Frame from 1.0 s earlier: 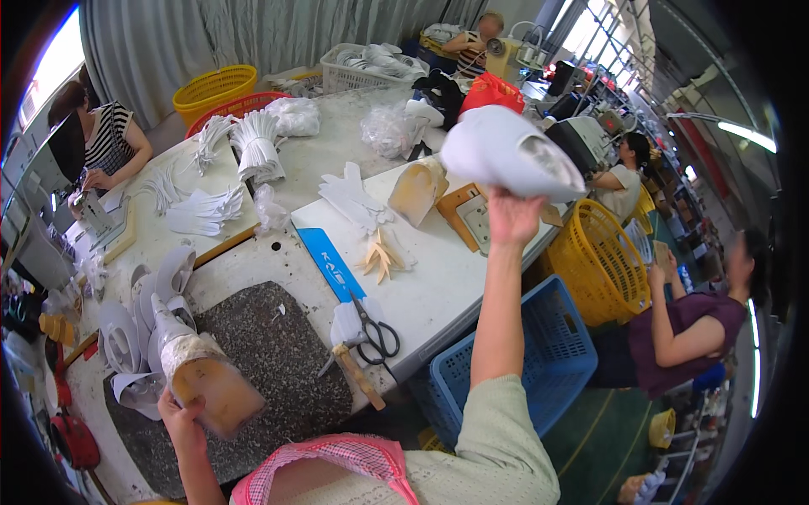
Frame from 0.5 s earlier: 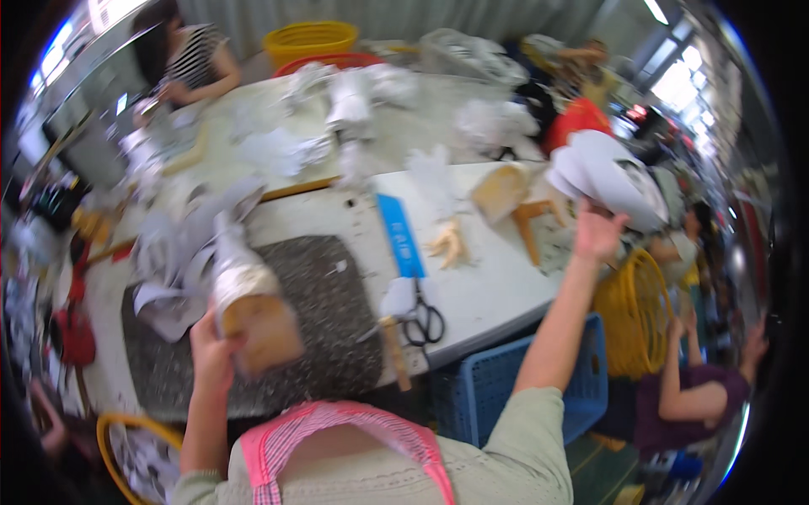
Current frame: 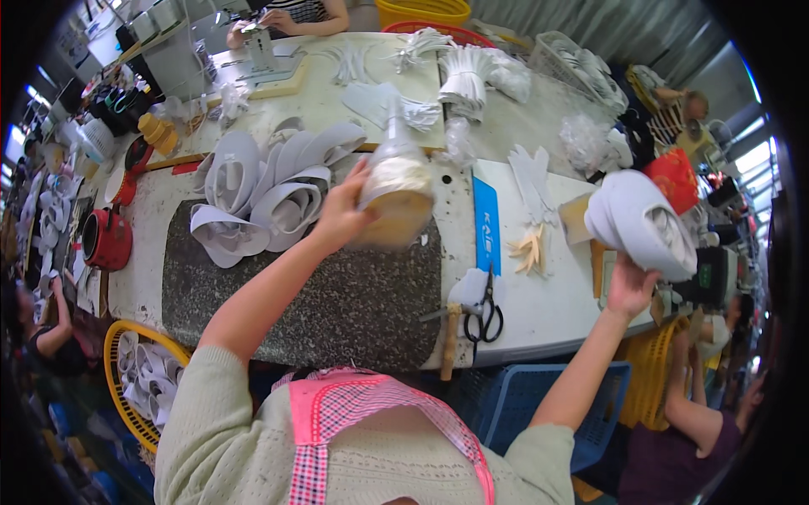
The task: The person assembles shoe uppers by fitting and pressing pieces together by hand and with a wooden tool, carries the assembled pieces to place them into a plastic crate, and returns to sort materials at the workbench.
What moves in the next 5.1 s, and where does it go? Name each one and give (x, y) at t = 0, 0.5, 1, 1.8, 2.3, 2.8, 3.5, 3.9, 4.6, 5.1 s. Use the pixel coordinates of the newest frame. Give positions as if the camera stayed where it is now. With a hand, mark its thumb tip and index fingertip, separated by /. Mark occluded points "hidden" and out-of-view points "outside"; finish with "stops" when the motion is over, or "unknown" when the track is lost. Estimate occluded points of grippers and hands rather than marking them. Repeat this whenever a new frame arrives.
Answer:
stack of white shoe uppers: (640, 225) (603, 291) (591, 249) (666, 190) (630, 284) (624, 295) (586, 280) (579, 278) stops
yellowish plastic glue jug: (396, 205) (402, 167) stops
translucent cone-shaped jug cover: (397, 134) (406, 125) (385, 192) stops
left hand: (379, 216)/(386, 179) (381, 177)/(392, 153) (346, 204)/(356, 192) (341, 237)/(336, 225) (368, 297)/(376, 278) (366, 322)/(375, 300) (359, 364)/(362, 343) (341, 333)/(351, 312) (324, 353)/(331, 333) (322, 361)/(330, 347)
right hand: (659, 275)/(661, 244) (616, 336)/(619, 311) (597, 296)/(608, 272) (670, 201)/(674, 195) (617, 292)/(623, 288) (595, 293)/(605, 294) (577, 289)/(590, 283) (410, 416)/(417, 414) (418, 391)/(424, 394) (379, 401)/(385, 404)

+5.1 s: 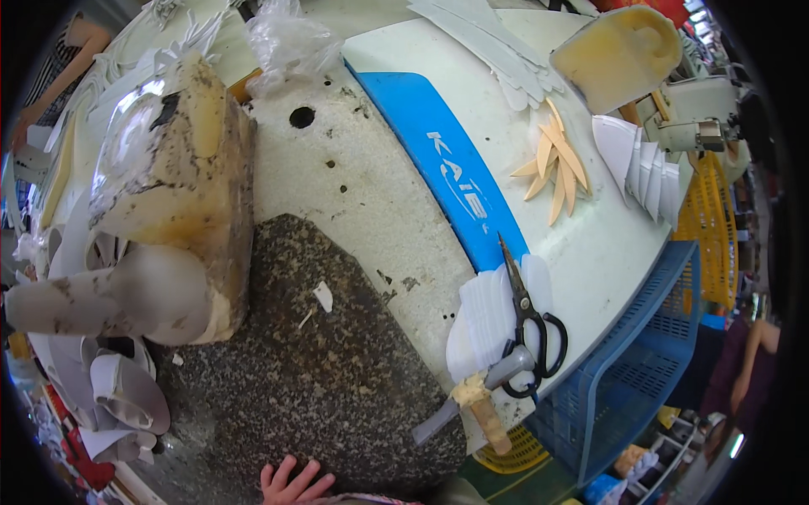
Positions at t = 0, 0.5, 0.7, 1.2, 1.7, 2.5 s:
translucent cone-shaped jug cover: (116, 299) (116, 299) (116, 299) (116, 299) (151, 333) hidden
left hand: (327, 497)/(324, 475) (340, 480)/(339, 461) (325, 481)/(310, 472) outside (80, 262)/(57, 209) (21, 211)/(42, 156)
right hand: (430, 433)/(438, 427) (419, 375)/(428, 367) (433, 383)/(441, 372) (333, 482)/(319, 451) (141, 255)/(138, 222) unknown

